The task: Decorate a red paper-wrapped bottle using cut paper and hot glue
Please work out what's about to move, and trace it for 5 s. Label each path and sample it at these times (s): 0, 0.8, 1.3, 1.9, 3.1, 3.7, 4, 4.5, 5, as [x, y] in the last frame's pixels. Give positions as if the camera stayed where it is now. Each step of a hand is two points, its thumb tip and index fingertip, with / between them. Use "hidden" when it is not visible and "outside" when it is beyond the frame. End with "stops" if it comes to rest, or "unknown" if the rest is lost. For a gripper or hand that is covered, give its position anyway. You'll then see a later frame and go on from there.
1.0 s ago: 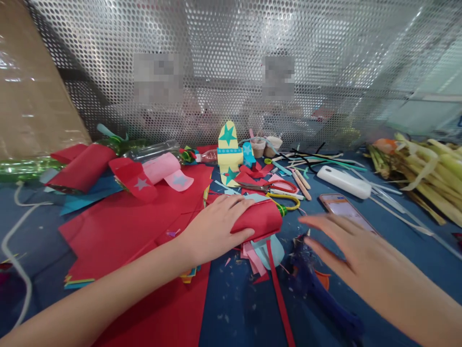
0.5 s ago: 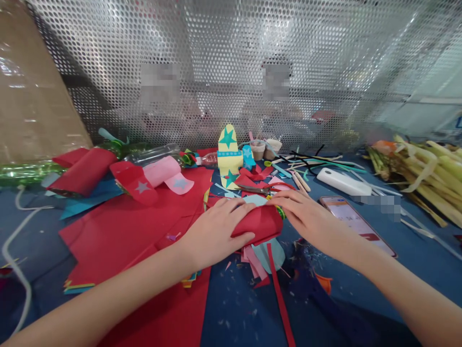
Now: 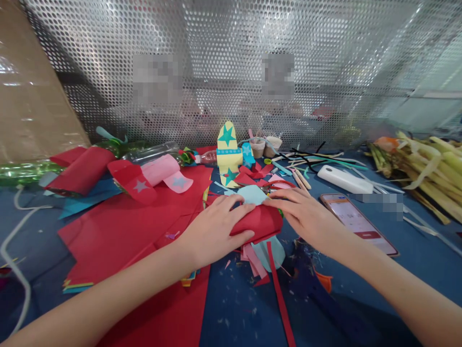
red paper-wrapped bottle with light blue wings: [250, 223] [251, 222] [250, 222] [249, 219] [244, 205] [249, 207] [251, 204] [258, 200] [255, 199]
left hand: [252, 231]/[254, 206] [252, 233]/[252, 209] [251, 232]/[250, 209] [257, 243]/[245, 194] [242, 231]/[233, 189] [246, 236]/[237, 187] [236, 214]/[230, 185] [233, 220]/[231, 187] [229, 216]/[230, 185]
right hand: [282, 207]/[263, 204] [281, 204]/[262, 200] [280, 208]/[257, 203] [286, 194]/[283, 191] [270, 209]/[279, 205] [278, 192]/[273, 187] [287, 185]/[284, 185] [296, 176]/[284, 180] [283, 189]/[286, 179]

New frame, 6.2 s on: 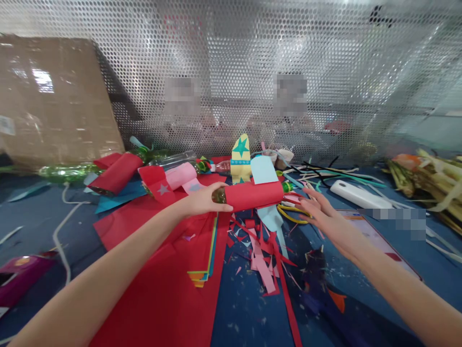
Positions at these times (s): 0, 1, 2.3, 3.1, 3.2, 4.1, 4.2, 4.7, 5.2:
bunch of pink and red paper scraps: [263, 255] [263, 255] [263, 255] [263, 255] [263, 255] [259, 248] [258, 242] [275, 211] [281, 190]
long red paper strip: [288, 302] [288, 302] [288, 302] [288, 302] [288, 302] [288, 302] [288, 302] [288, 302] [262, 314]
left hand: [233, 209]/[229, 188] [230, 207]/[225, 179] [203, 206]/[203, 194] [201, 221]/[202, 213] [200, 220]/[201, 217] [247, 236]/[256, 226] [246, 238]/[254, 230] [249, 230]/[260, 209] outside/[288, 294]
right hand: [302, 197]/[300, 190] [289, 212]/[287, 200] [287, 217]/[286, 206] [288, 218]/[285, 209] [287, 218]/[285, 209] [261, 266]/[246, 228] [260, 260]/[246, 228] [276, 207]/[274, 210] [277, 184]/[276, 177]

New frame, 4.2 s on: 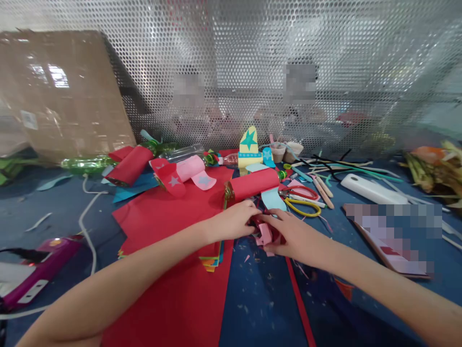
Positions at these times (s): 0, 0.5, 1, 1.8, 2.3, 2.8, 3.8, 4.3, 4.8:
bunch of pink and red paper scraps: [266, 232] [283, 202] [289, 182] [289, 182] [290, 175] [292, 184] stops
long red paper strip: [299, 299] [299, 299] [272, 302] [280, 215] [311, 215] [312, 198] hidden hidden hidden
pink paper rectangle: hidden hidden hidden hidden hidden [306, 187] [262, 230] [264, 249] [265, 253]
left hand: [254, 228]/[261, 221] [257, 220]/[268, 201] [280, 328]/[295, 281] [280, 223]/[278, 207] [305, 210]/[306, 191] [302, 202]/[300, 194] [259, 228]/[266, 230] [270, 249]/[270, 263] [272, 257]/[273, 259]
right hand: [267, 249]/[254, 219] [284, 200]/[282, 202] [285, 176]/[284, 170] [278, 186]/[280, 175] [290, 171]/[290, 166] unknown

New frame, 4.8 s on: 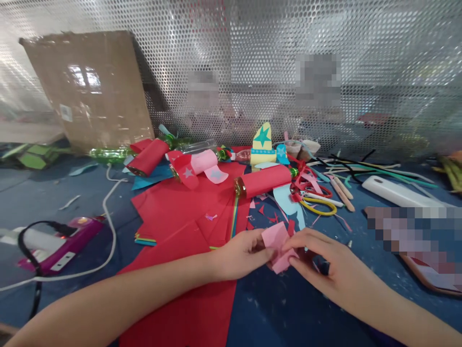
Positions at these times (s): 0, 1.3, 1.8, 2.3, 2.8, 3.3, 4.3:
pink paper rectangle: [278, 247] [279, 233] [278, 243] [285, 233] stops
left hand: [286, 251]/[285, 255] [283, 245]/[281, 235] [278, 237]/[276, 232] [274, 228]/[276, 229] [274, 227]/[275, 233] [278, 230]/[279, 227] [275, 229]/[279, 224]
right hand: [292, 257]/[284, 258] [296, 250]/[284, 246] [304, 252]/[296, 260] [305, 232]/[300, 237] [303, 226]/[300, 228] [301, 226]/[300, 224] [299, 227]/[296, 227]

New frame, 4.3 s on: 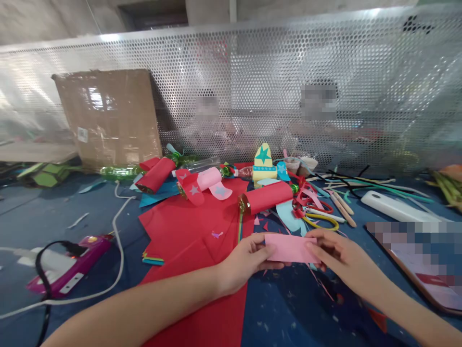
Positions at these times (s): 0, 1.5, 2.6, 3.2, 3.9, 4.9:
pink paper rectangle: [290, 248] [298, 236] hidden hidden hidden [313, 210]
red paper sheet: [188, 265] [190, 290] [302, 251] [334, 216] [309, 232] [358, 191]
left hand: [283, 245]/[285, 240] [202, 239]/[208, 228] [277, 223]/[277, 211] [271, 241]/[277, 241] [275, 216]/[273, 214] [281, 222]/[284, 230]
right hand: [305, 242]/[302, 243] [314, 235]/[305, 236] [320, 217]/[306, 223] [348, 204]/[349, 200] [330, 210]/[327, 212] [373, 200]/[384, 198]

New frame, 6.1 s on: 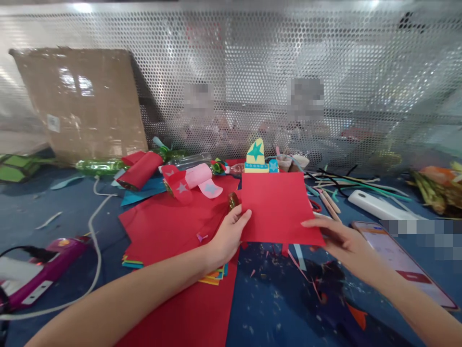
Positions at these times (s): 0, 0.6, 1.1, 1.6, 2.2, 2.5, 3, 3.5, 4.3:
red paper sheet: [279, 208] [281, 212] [285, 209] [287, 211] [286, 209] [287, 208] [287, 208] [285, 208] [285, 216]
left hand: [258, 210]/[257, 206] [272, 237]/[270, 221] [278, 240]/[273, 221] [275, 232]/[272, 224] [272, 228]/[271, 224] [273, 230]/[269, 221] [272, 229]/[270, 225] [272, 229]/[271, 227] [279, 239]/[278, 231]
right hand: [311, 239]/[301, 227] [305, 229]/[308, 231] [305, 224]/[311, 228] [308, 221]/[322, 213] [310, 219]/[311, 224] [309, 220]/[311, 225] [310, 221]/[310, 223] [309, 223]/[304, 219] [302, 229]/[304, 226]

